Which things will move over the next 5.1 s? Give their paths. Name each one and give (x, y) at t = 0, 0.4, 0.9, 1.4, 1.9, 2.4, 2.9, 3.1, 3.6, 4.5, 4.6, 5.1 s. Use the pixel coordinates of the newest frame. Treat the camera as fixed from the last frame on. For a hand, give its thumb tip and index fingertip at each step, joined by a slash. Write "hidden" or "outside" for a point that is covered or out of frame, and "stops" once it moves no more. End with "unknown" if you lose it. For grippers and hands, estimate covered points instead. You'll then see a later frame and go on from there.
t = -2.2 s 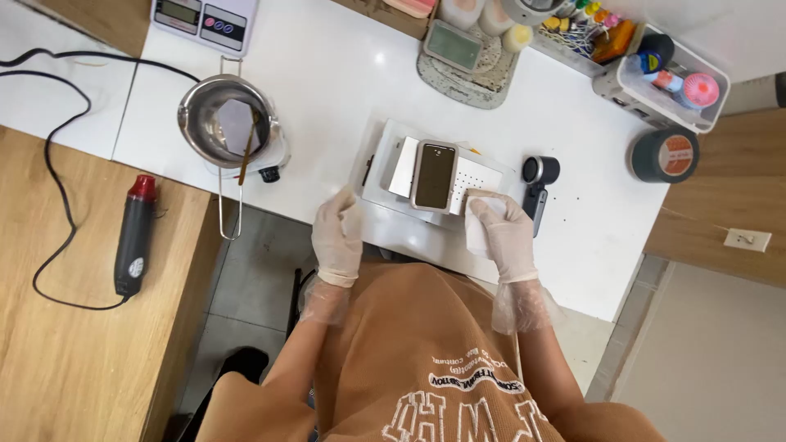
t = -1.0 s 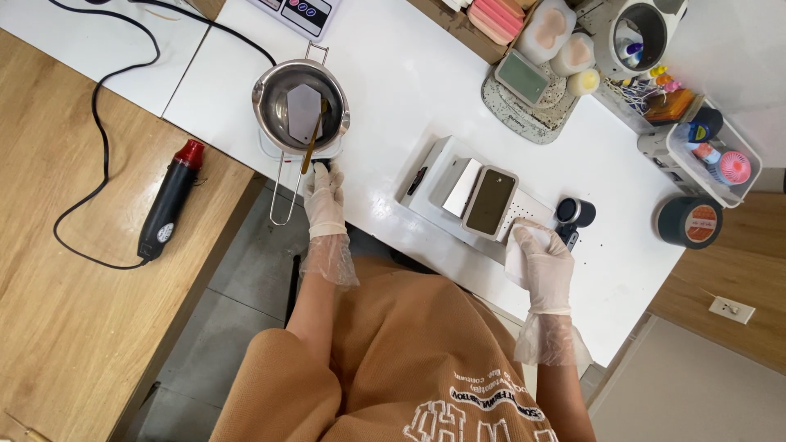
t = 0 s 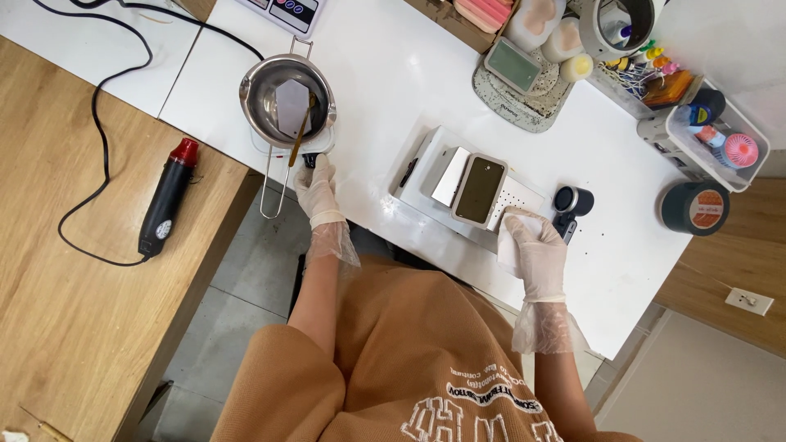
white paper tissue: (510, 241) (510, 238) (511, 236) (509, 233) (506, 235) (504, 232) (508, 230) (508, 228) (510, 222) (518, 201) (522, 197) (532, 199)
left hand: (321, 157)/(313, 162) (320, 157)/(313, 160) (312, 167)/(311, 159) (386, 189)/(365, 168) (489, 225)/(460, 145) (489, 221)/(464, 145) (488, 223)/(465, 146) (488, 225)/(465, 145) (489, 224)/(467, 147) (491, 229)/(471, 150) (492, 230)/(470, 149) (482, 228)/(461, 148)
right hand: (510, 219)/(510, 214) (508, 218)/(509, 212) (511, 214)/(511, 209) (510, 211)/(510, 208) (504, 210)/(504, 204) (498, 209)/(499, 206) (501, 205)/(501, 203) (501, 204)/(504, 199) (503, 197)/(504, 191) (511, 176)/(517, 177) (517, 169)/(520, 170) (524, 175)/(524, 158)

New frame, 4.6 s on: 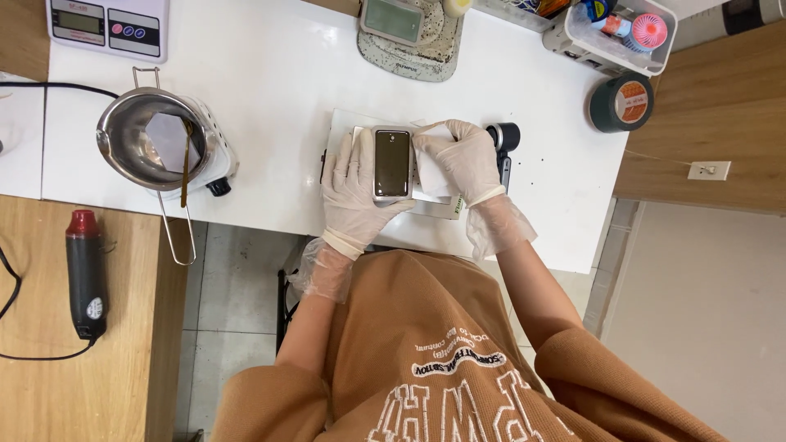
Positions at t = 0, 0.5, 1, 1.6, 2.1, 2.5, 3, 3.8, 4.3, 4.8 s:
white paper tissue: (432, 166) (433, 169) (322, 205) (223, 127) (236, 118) (244, 106) (289, 103) (476, 225) (450, 181) (443, 179)
steel melting pot with wire handle: (151, 139) (151, 139) (151, 139) (154, 151) (165, 146) (158, 152) (155, 137) stops
left hand: (418, 206)/(366, 134) (408, 208)/(355, 136) (219, 256)/(113, 251) (177, 216)/(209, 219) (187, 212)/(215, 216) (186, 214)/(214, 219) (138, 248)/(76, 254) (470, 245)/(470, 245) (420, 209)/(355, 146) (412, 204)/(360, 123)
right hand: (417, 141)/(423, 140) (415, 148)/(413, 130) (288, 186)/(282, 169) (184, 131)/(197, 107) (204, 131)/(192, 96) (201, 119)/(191, 83) (283, 33)/(183, 86) (469, 223)/(459, 213) (446, 171)/(445, 157) (438, 160)/(437, 157)

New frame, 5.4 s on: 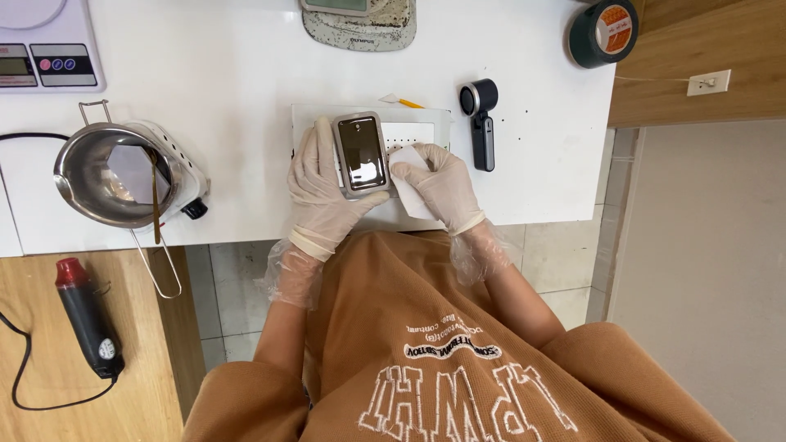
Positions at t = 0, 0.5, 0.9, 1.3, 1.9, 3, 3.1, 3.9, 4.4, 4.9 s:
white paper tissue: (411, 184) (409, 190) (406, 193) (406, 193) (407, 193) (404, 186) (404, 185) (402, 181) (400, 176) (398, 166)
left hand: (388, 200)/(316, 123) (388, 194)/(318, 126) (387, 194)/(319, 126) (388, 193)/(321, 127) (390, 199)/(323, 128) (389, 204)/(328, 129) (391, 204)/(327, 130) (382, 217)/(338, 101) stops
right hand: (396, 166)/(398, 158) (393, 172)/(395, 165) (389, 177)/(394, 174) (387, 178)/(391, 172) (389, 180)/(391, 173) (388, 172)/(393, 165) (386, 172)/(395, 159) (384, 168)/(389, 164) (383, 160)/(387, 156) (381, 150)/(387, 152)

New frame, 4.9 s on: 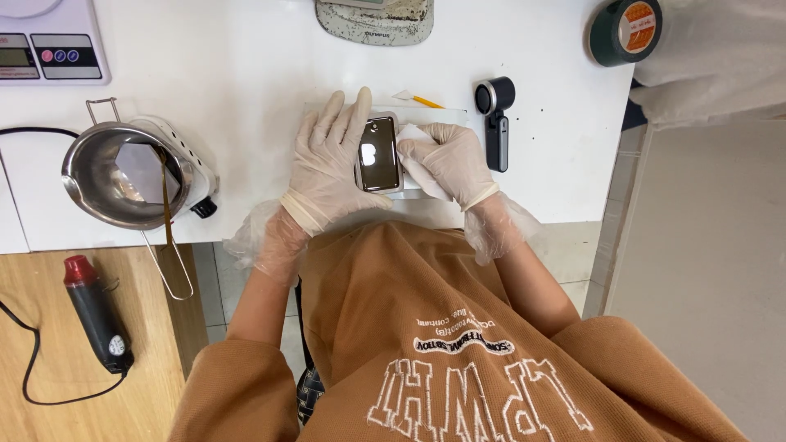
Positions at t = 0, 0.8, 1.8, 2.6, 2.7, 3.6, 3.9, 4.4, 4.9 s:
white paper tissue: (419, 161) (420, 152) (417, 135) (417, 109) (424, 105) (491, 180) (493, 175) (516, 157) (519, 186)
rectangular silicone mold with dark filling: (378, 153) (381, 155) (381, 156) (381, 154) (382, 155) (395, 152) stops
left hand: (397, 217)/(360, 92) (401, 217)/(363, 93) (394, 214)/(367, 92) (397, 221)/(365, 97) (397, 219)/(365, 96) (457, 185)/(460, 167) (434, 158)/(436, 155) (449, 191)/(478, 141) (481, 150)/(477, 141)
right hand: (402, 144)/(407, 145) (402, 135)/(412, 146) (400, 115)/(410, 122) (402, 85)/(408, 99) (411, 77)/(413, 87) (510, 143)/(501, 108) (534, 169)/(542, 116) (552, 146)/(573, 98) (552, 163)/(528, 109)

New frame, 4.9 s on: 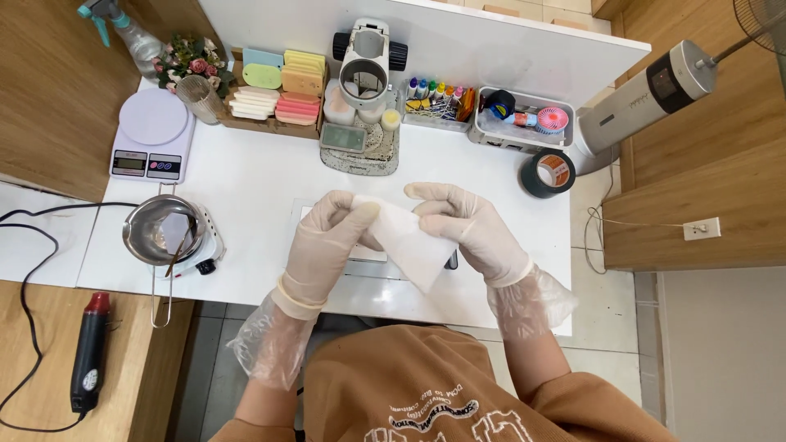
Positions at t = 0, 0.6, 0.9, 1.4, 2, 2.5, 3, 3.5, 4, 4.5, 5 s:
white paper tissue: (408, 241) (373, 222) (379, 234) (379, 274) (387, 268) (381, 237) (377, 268) (383, 274) (398, 244) (381, 244) (382, 243)
left hand: (370, 212)/(371, 209) (345, 199)/(340, 175) (354, 227)/(353, 206) (338, 268)/(351, 254) (375, 269)/(389, 257) (362, 233)/(373, 224) (342, 259)/(355, 250) (382, 279)/(359, 245) (316, 248)/(294, 225) (334, 197)/(346, 197) (344, 198)/(358, 205)
right hand: (426, 223)/(413, 193) (439, 220)/(376, 226) (408, 224)/(393, 217) (411, 247)/(405, 249) (408, 228)/(402, 239) (389, 235)/(388, 228) (396, 263)/(376, 258) (397, 269)/(390, 260) (388, 239)/(384, 233) (370, 247)/(372, 237) (369, 247)/(373, 235)

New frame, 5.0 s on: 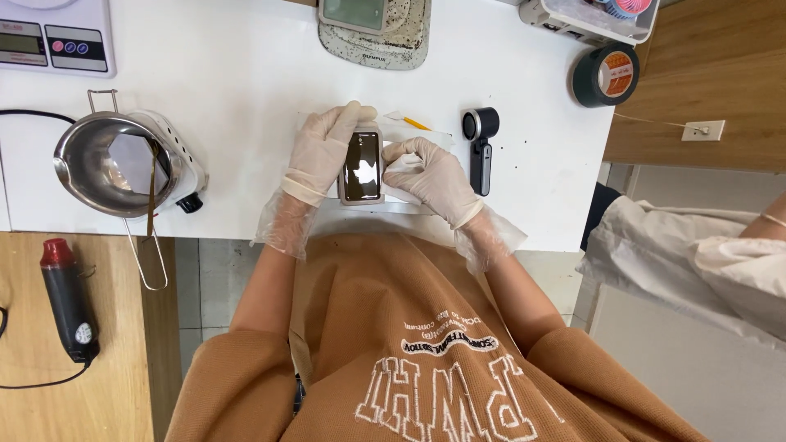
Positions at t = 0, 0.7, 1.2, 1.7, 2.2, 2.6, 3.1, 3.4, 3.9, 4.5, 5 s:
white paper tissue: (403, 174) (402, 173) (405, 171) (403, 169) (405, 164) (404, 159) (404, 153) (403, 150) (402, 142) (404, 135) (404, 129)
right hand: (386, 179)/(391, 162) (399, 178)/(394, 170) (390, 173)/(394, 157) (388, 169)/(388, 156) (390, 166)/(397, 156) (388, 159)/(396, 155) (387, 154)/(400, 157) (388, 152)/(400, 154) (387, 145)/(396, 147) (389, 141)/(392, 131) (390, 134)/(395, 125)

